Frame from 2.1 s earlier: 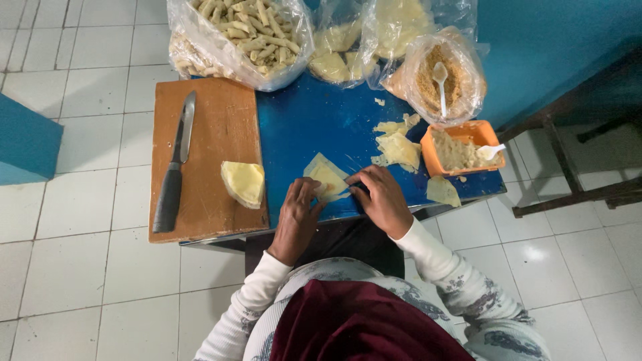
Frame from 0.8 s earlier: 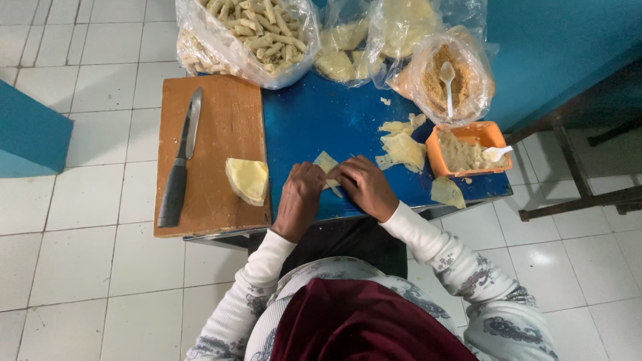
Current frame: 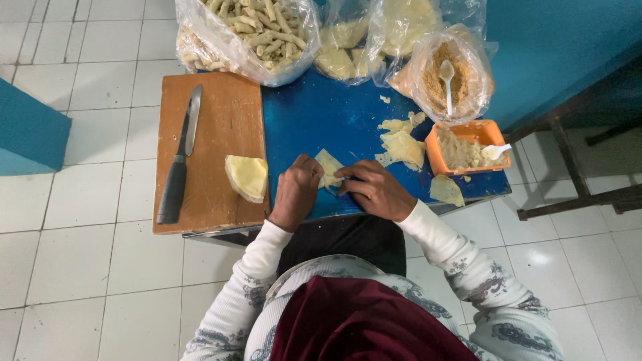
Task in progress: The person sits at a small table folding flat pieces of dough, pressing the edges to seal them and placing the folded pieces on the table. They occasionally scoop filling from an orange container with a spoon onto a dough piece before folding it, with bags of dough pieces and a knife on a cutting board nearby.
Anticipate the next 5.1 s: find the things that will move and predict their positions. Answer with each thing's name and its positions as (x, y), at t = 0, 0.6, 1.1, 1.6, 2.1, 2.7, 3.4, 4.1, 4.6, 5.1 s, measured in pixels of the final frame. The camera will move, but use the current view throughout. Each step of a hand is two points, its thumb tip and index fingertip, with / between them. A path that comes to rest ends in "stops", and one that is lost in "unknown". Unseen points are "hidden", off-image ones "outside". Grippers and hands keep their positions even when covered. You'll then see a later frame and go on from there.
left hand: (318, 170)/(318, 173) (322, 174)/(320, 174) (325, 195)/(321, 180) (324, 198)/(323, 178) (319, 191)/(322, 186) (321, 188)/(326, 180) (320, 177)/(319, 177) (322, 181)/(320, 178) stops
right hand: (351, 191)/(341, 189) (335, 180)/(334, 172) (333, 174)/(339, 170) (334, 187)/(332, 178) (334, 182)/(332, 176) (334, 180)/(333, 174) (331, 179)/(329, 173) (343, 186)/(334, 168) (341, 181)/(342, 174) (338, 184)/(336, 169)

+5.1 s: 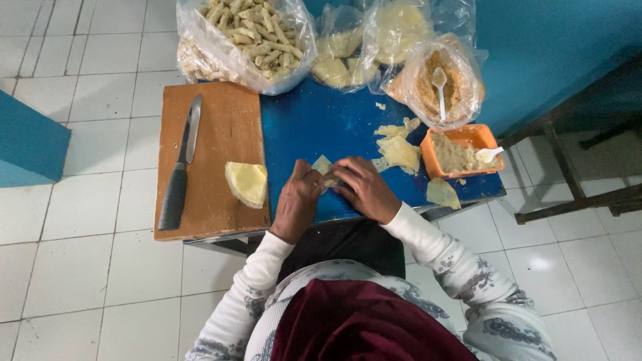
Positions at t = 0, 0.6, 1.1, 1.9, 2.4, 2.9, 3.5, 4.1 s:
thin dough wrapper: (329, 182) (328, 185) (320, 186) (344, 210) (353, 202) (352, 204) (352, 207) (346, 200)
left hand: (320, 187)/(318, 184) (324, 191)/(321, 182) (317, 200)/(311, 179) (319, 192)/(316, 176) (357, 221)/(356, 207) (351, 211)/(349, 210) (351, 212)/(348, 202) (322, 200)/(320, 184)
right hand: (336, 189)/(334, 174) (333, 190)/(330, 177) (332, 193)/(330, 185) (362, 215)/(356, 214) (361, 207)/(359, 202) (360, 211)/(359, 204) (360, 212)/(362, 203) (371, 205)/(352, 191)

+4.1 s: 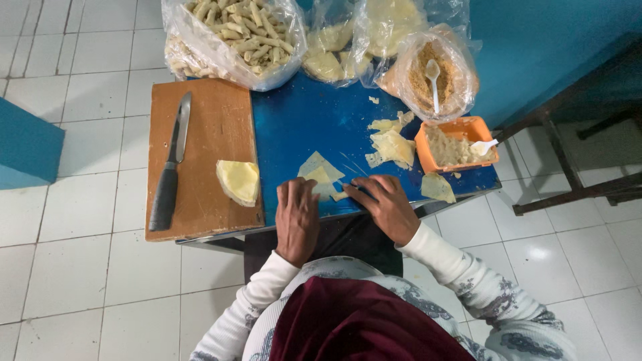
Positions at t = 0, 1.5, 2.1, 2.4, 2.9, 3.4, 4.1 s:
white plastic spoon: (433, 80) (430, 78) (429, 83) (440, 79) (344, 128) (324, 143) (426, 74)
thin dough wrapper: (321, 171) (341, 170) (322, 171) (330, 172) (319, 140) stops
left hand: (317, 197)/(315, 181) (326, 165)/(323, 160) (313, 181)/(307, 165) (322, 169)/(316, 152) (305, 138)/(297, 118) (295, 147)/(285, 125) (305, 145)/(299, 125)
right hand: (366, 200)/(347, 187) (428, 93)/(436, 82) (432, 82)/(432, 77) (446, 90)/(446, 81) (358, 138)/(352, 132) (343, 143)/(338, 137) (425, 83)/(423, 70)

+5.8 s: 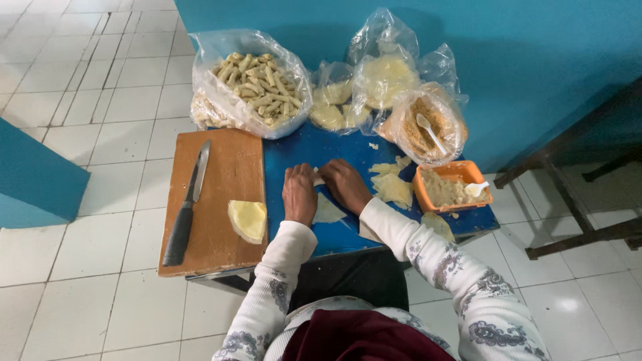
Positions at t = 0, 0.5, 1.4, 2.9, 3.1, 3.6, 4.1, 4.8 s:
white plastic spoon: (428, 130) (428, 130) (428, 130) (428, 130) (428, 130) (431, 128) (424, 131) (339, 200)
left hand: (306, 177)/(312, 174) (312, 177)/(311, 176) (317, 206)/(306, 196) (316, 218)/(312, 207) (321, 215)/(319, 204) (316, 217)/(314, 200) (304, 220)/(310, 189) (304, 224)/(294, 188)
right hand: (323, 175)/(317, 171) (319, 183)/(319, 177) (324, 182)/(316, 171) (392, 81)/(388, 88) (445, 121)/(448, 121) (441, 138)/(446, 139) (433, 139)/(431, 139) (358, 206)/(358, 201)

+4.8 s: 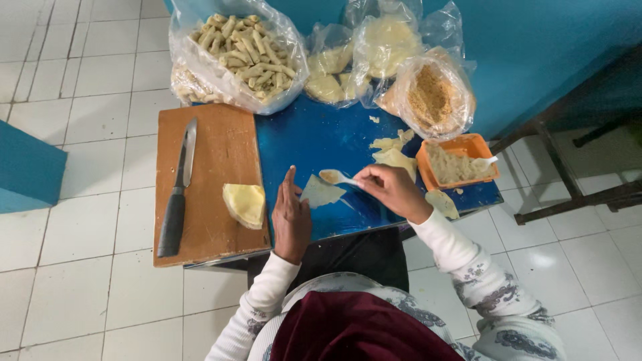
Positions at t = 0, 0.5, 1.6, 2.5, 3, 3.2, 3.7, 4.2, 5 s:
white plastic spoon: (339, 178) (328, 191) (431, 109) stops
thin dough wrapper: (321, 193) (321, 193) (325, 192) (320, 188) (318, 185) (320, 186) (316, 186) (316, 184) (314, 174)
left hand: (303, 203)/(290, 166) (306, 199)/(293, 166) (320, 205)/(313, 182) (316, 198)/(318, 189) (317, 192)/(316, 191) (313, 185)/(315, 183) (317, 193)/(317, 190) (311, 191)/(312, 185) (247, 207)/(225, 181)
right hand: (358, 183)/(358, 178) (355, 195)/(348, 190) (343, 197)/(344, 188) (335, 194)/(326, 180) (326, 189)/(327, 183) (324, 185)/(324, 178) (322, 196)/(320, 185) (333, 194)/(321, 183) (316, 178)/(301, 155)

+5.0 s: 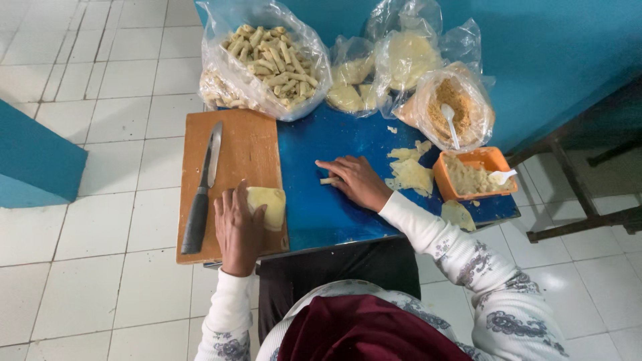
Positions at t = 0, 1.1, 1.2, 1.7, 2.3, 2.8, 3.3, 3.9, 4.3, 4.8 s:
stack of yellow dough wrappers: (266, 206) (342, 163) (337, 162) (333, 171) (316, 174) (324, 173) (313, 177) (315, 178) (327, 172) (330, 177)
thin dough wrapper: hidden hidden hidden hidden (348, 133) (344, 159) (344, 159) (344, 159) hidden hidden
left hand: (262, 210)/(243, 183) (336, 169)/(334, 161) (332, 168)/(331, 161) (331, 171)/(328, 170) (309, 174)/(310, 175) (321, 176)/(321, 172) (305, 180)/(304, 176) (309, 178)/(307, 176) (315, 176)/(321, 176) (326, 179)/(324, 175)
right hand: (331, 185)/(317, 162) (349, 164)/(351, 162) (349, 163)/(348, 163) (343, 168)/(339, 169) (355, 143)/(355, 139) (328, 182)/(333, 171) (353, 155)/(354, 150) (351, 176)/(347, 161) (332, 184)/(333, 170) (337, 176)/(334, 177)

